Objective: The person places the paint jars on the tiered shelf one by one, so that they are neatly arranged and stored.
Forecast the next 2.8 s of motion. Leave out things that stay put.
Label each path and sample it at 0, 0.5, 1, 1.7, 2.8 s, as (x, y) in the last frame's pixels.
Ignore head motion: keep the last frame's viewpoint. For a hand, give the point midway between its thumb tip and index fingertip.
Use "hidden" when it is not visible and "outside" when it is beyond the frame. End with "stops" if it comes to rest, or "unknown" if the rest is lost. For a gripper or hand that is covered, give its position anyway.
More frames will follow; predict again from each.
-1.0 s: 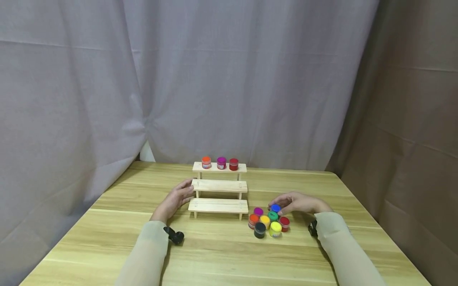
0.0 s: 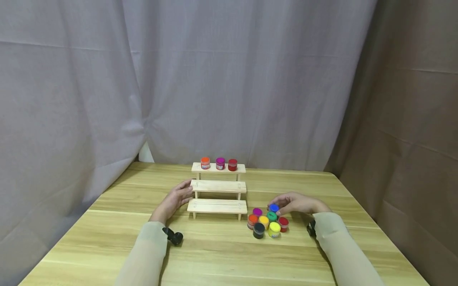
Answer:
blue paint jar: (273, 209) (273, 208) (273, 205) (268, 188) (256, 178)
right hand: (280, 209) (280, 208) (280, 203) (275, 186) (264, 177)

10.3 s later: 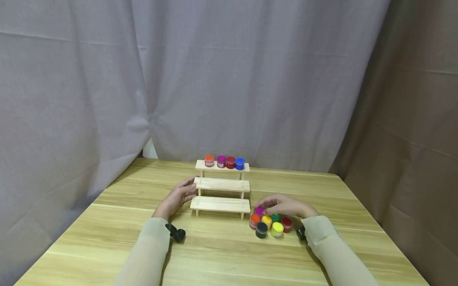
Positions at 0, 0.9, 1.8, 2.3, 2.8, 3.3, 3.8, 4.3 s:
magenta paint jar: (258, 211) (257, 208) (258, 208) (258, 208) (259, 206) (260, 202) (262, 194) (255, 181)
right hand: (266, 209) (265, 207) (265, 208) (265, 207) (266, 205) (267, 201) (270, 192) (263, 181)

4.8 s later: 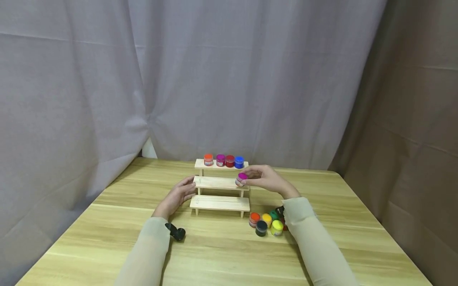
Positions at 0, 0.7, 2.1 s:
magenta paint jar: (242, 180) (222, 180) (209, 180)
right hand: (249, 178) (229, 179) (216, 178)

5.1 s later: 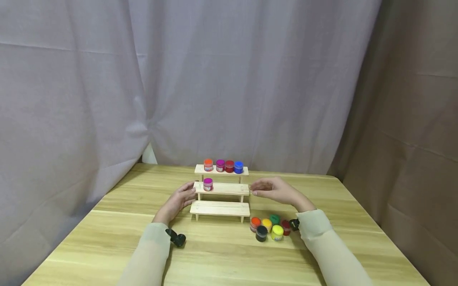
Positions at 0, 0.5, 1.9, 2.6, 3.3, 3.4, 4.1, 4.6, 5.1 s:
green paint jar: (275, 220) (274, 220) (273, 217) (273, 216) (273, 215) (273, 214) (271, 210) (268, 204) (262, 197)
right hand: (260, 190) (278, 214) (281, 215) (280, 213) (281, 213) (280, 213) (278, 208) (276, 201) (270, 195)

